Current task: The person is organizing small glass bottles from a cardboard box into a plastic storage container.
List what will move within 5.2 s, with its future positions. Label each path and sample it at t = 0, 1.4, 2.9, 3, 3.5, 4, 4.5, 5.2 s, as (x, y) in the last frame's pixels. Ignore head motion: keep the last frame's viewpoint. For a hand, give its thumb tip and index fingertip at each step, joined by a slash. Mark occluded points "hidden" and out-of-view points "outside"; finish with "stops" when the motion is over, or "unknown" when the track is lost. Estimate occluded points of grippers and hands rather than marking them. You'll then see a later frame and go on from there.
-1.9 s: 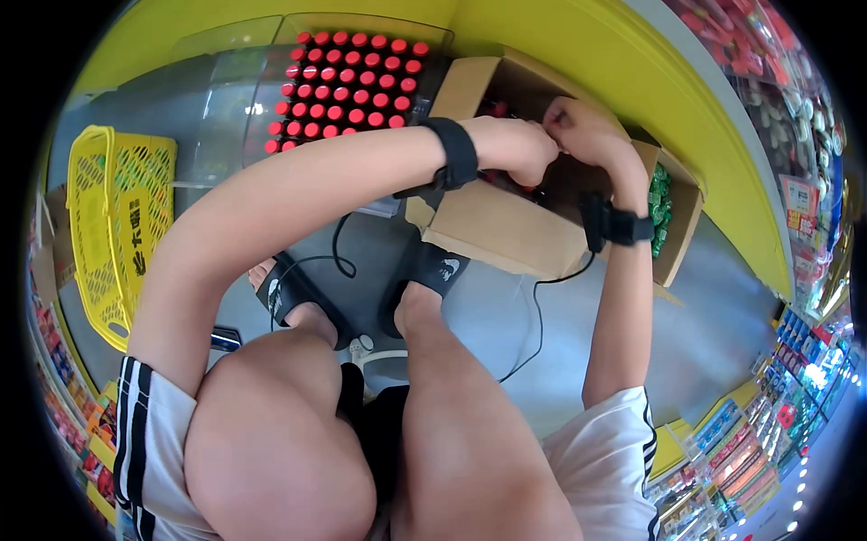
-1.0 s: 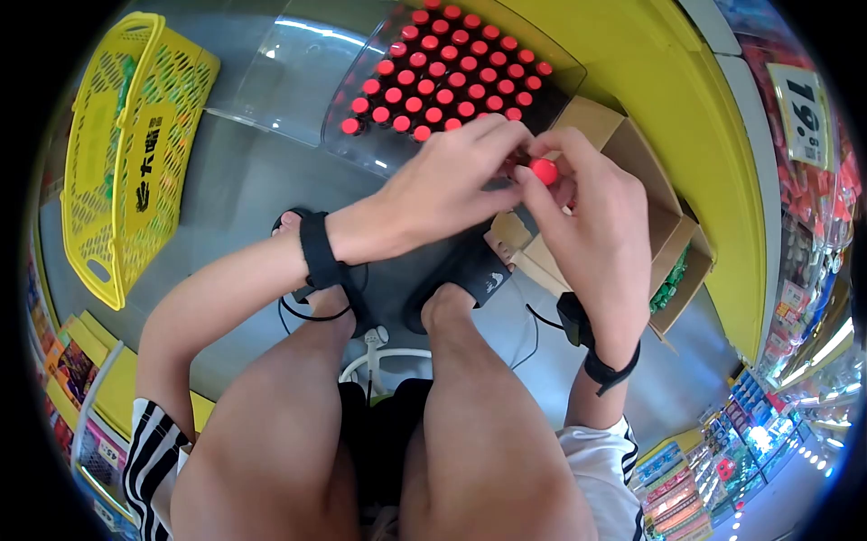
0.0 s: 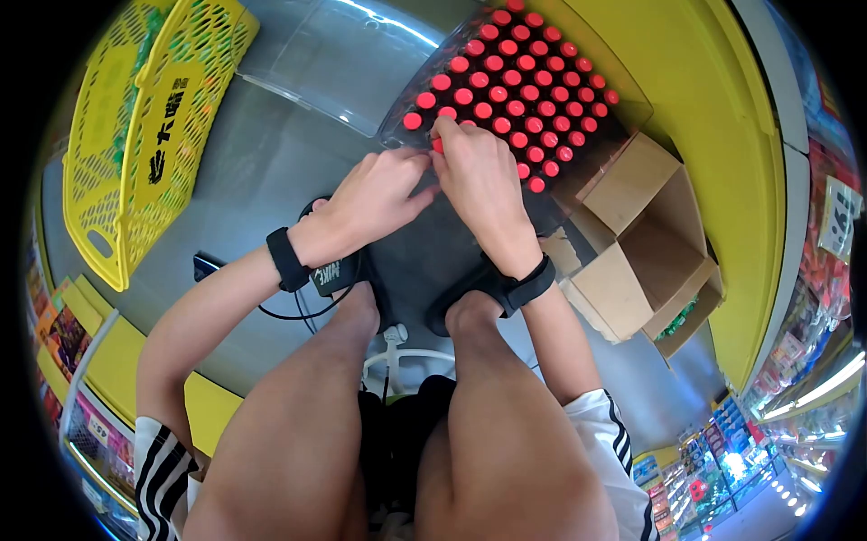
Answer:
small dark glass bottle with red cap: (436, 146) (413, 144) (430, 137) (430, 137) (431, 136) (432, 136) (433, 135) (445, 136)
left hand: (427, 189)/(427, 164) (416, 175)/(406, 164) (433, 177)/(417, 160) (433, 177)/(417, 160) (436, 175)/(419, 160) (440, 174)/(422, 149) (438, 175)/(421, 154) (555, 226)/(549, 217)
right hand: (443, 148)/(445, 132) (427, 155)/(426, 143) (439, 141)/(441, 125) (439, 142)/(440, 124) (446, 138)/(449, 133) (439, 140)/(438, 122) (446, 140)/(448, 133) (590, 197)/(591, 191)

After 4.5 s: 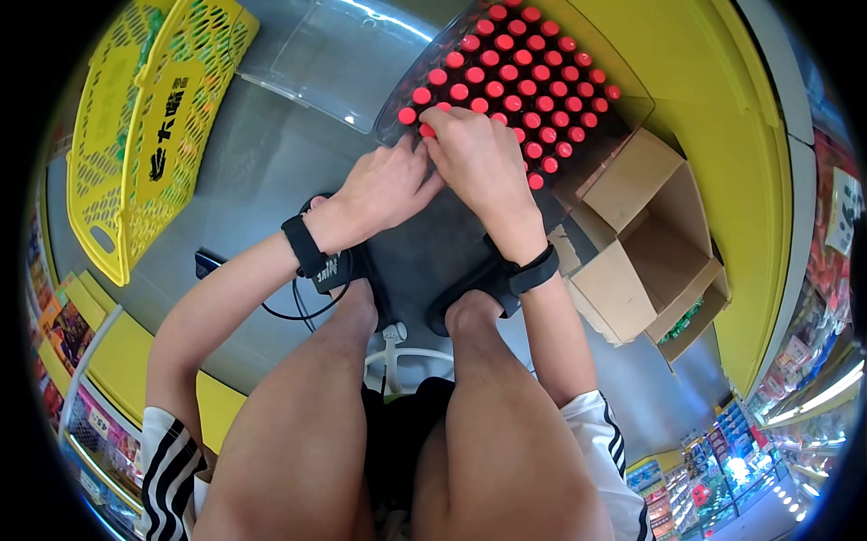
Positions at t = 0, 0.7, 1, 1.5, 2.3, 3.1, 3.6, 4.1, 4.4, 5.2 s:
left hand: (434, 172)/(417, 151) (550, 222)/(543, 212) (659, 246)/(659, 237) (665, 240)/(666, 229) (608, 223)/(605, 216) (592, 226)/(590, 220) (603, 230)/(606, 227) (644, 230)/(644, 220) (668, 240)/(663, 226) (604, 230)/(612, 199)
right hand: (440, 135)/(442, 129) (586, 191)/(587, 185) (676, 245)/(677, 237) (665, 225)/(666, 212) (621, 245)/(622, 228) (634, 228)/(627, 229) (623, 254)/(624, 241) (635, 242)/(638, 219) (654, 244)/(656, 219) (665, 218)/(676, 202)

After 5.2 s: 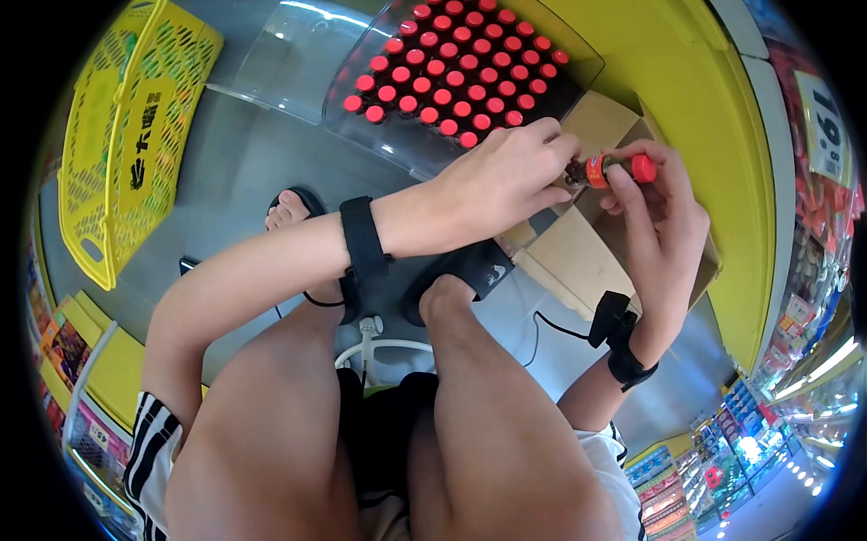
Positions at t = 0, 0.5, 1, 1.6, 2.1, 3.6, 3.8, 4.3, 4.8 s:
small dark glass bottle with red cap: (607, 170) (443, 113) (366, 133) (363, 132) (360, 131) (411, 122) (407, 127) (411, 132) (412, 132)
left hand: (558, 188)/(563, 155) (415, 135)/(414, 102) (339, 147)/(352, 107) (347, 144)/(350, 108) (345, 144)/(347, 112) (367, 147)/(354, 113) (372, 142)/(359, 122) (387, 149)/(377, 135) (403, 167)/(395, 157)
right hand: (616, 159)/(628, 144) (429, 113)/(430, 93) (349, 145)/(352, 121) (352, 133)/(353, 118) (356, 131)/(354, 119) (405, 134)/(405, 106) (403, 137)/(404, 111) (411, 135)/(419, 127) (412, 133)/(420, 125)

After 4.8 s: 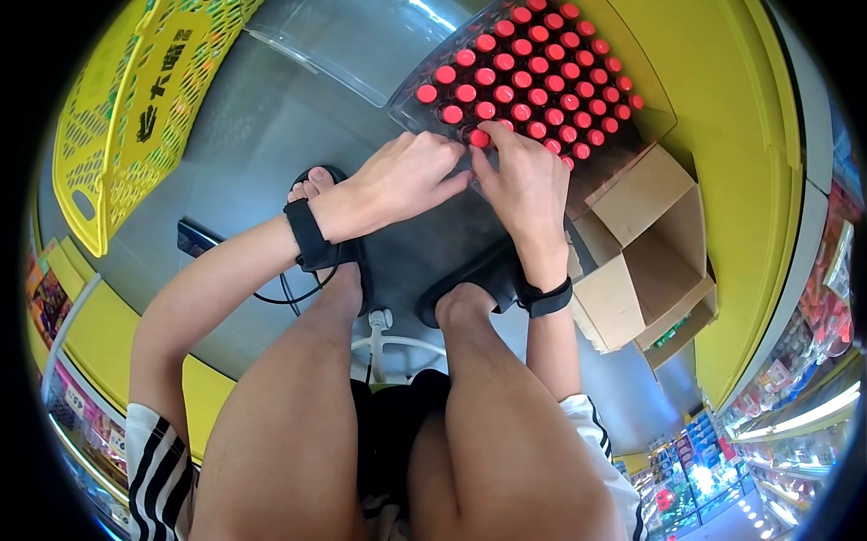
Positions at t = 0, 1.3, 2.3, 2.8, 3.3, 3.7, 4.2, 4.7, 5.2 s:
left hand: (461, 174)/(451, 159) (463, 171)/(446, 155) (461, 169)/(437, 147) (474, 172)/(449, 157) (585, 242)/(580, 231) (654, 265)/(641, 259) (653, 239)/(653, 235) (627, 214)/(620, 208) (618, 216)/(611, 211)
right hand: (481, 143)/(492, 136) (460, 130)/(469, 111) (473, 125)/(478, 105) (502, 138)/(508, 124) (613, 220)/(622, 209) (662, 258)/(667, 250) (654, 239)/(653, 212) (624, 195)/(622, 162) (625, 194)/(621, 165)

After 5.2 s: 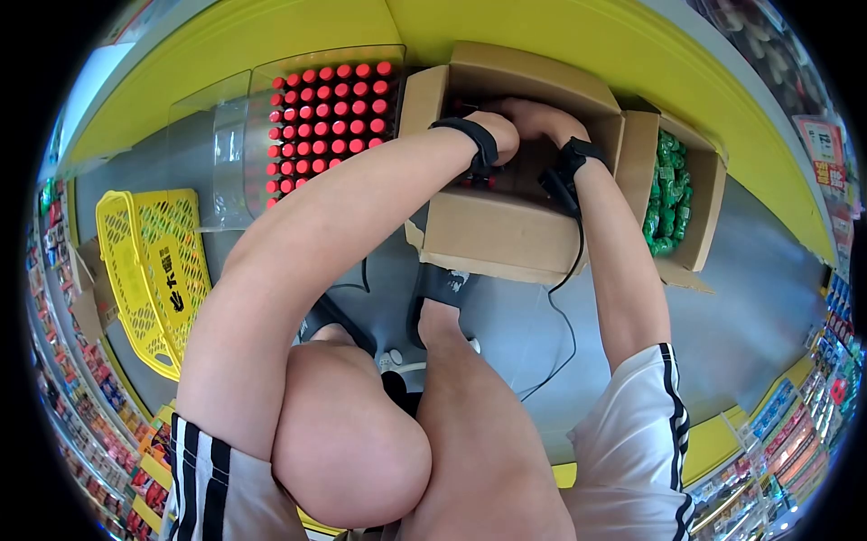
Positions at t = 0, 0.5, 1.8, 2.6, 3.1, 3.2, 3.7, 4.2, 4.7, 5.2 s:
small dark glass bottle with red cap: hidden hidden (503, 180) (357, 189) (335, 217) (336, 215) (343, 207) stops
left hand: (479, 151)/(483, 152) (481, 158)/(490, 160) (463, 182)/(463, 171) (344, 209)/(330, 178) (327, 228)/(320, 204) (328, 225)/(322, 202) (337, 229)/(329, 196) (339, 224)/(330, 211) (341, 225)/(336, 214) (340, 224)/(337, 227)
right hand: (499, 124)/(477, 105) (503, 127)/(493, 112) (516, 184)/(518, 166) (339, 202)/(320, 183) (322, 227)/(310, 211) (324, 224)/(314, 210) (328, 213)/(322, 201) (334, 209)/(331, 197) (351, 210)/(338, 196) (350, 208)/(340, 199)

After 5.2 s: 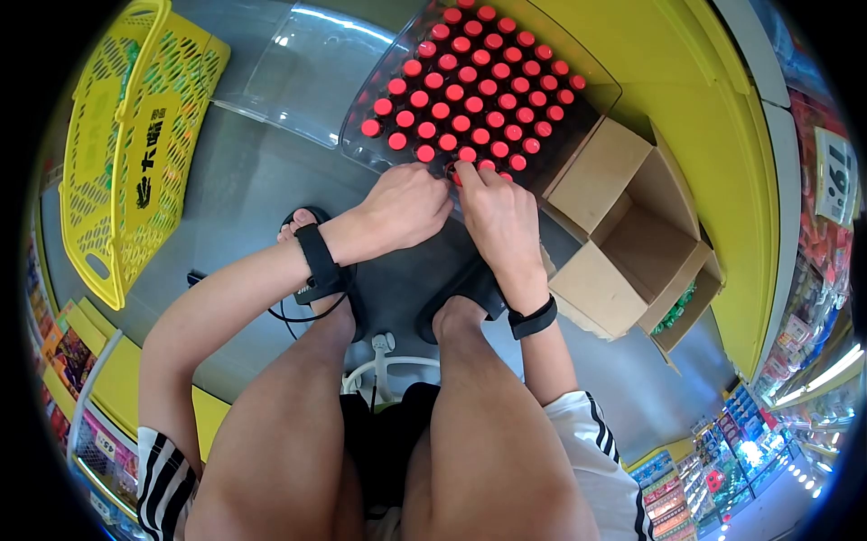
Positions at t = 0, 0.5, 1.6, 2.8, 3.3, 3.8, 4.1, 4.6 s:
left hand: (441, 198)/(429, 196) (451, 202)/(433, 199) (454, 204)/(434, 200) (453, 203)/(433, 197) (461, 221)/(452, 211) (578, 245)/(583, 235) (606, 242)/(627, 238) (642, 224)/(641, 225)
right hand: (472, 191)/(471, 177) (462, 186)/(463, 169) (470, 189)/(468, 171) (462, 179)/(466, 167) (505, 180)/(505, 174) (621, 222)/(623, 215) (663, 246)/(668, 238) (672, 214)/(666, 203)

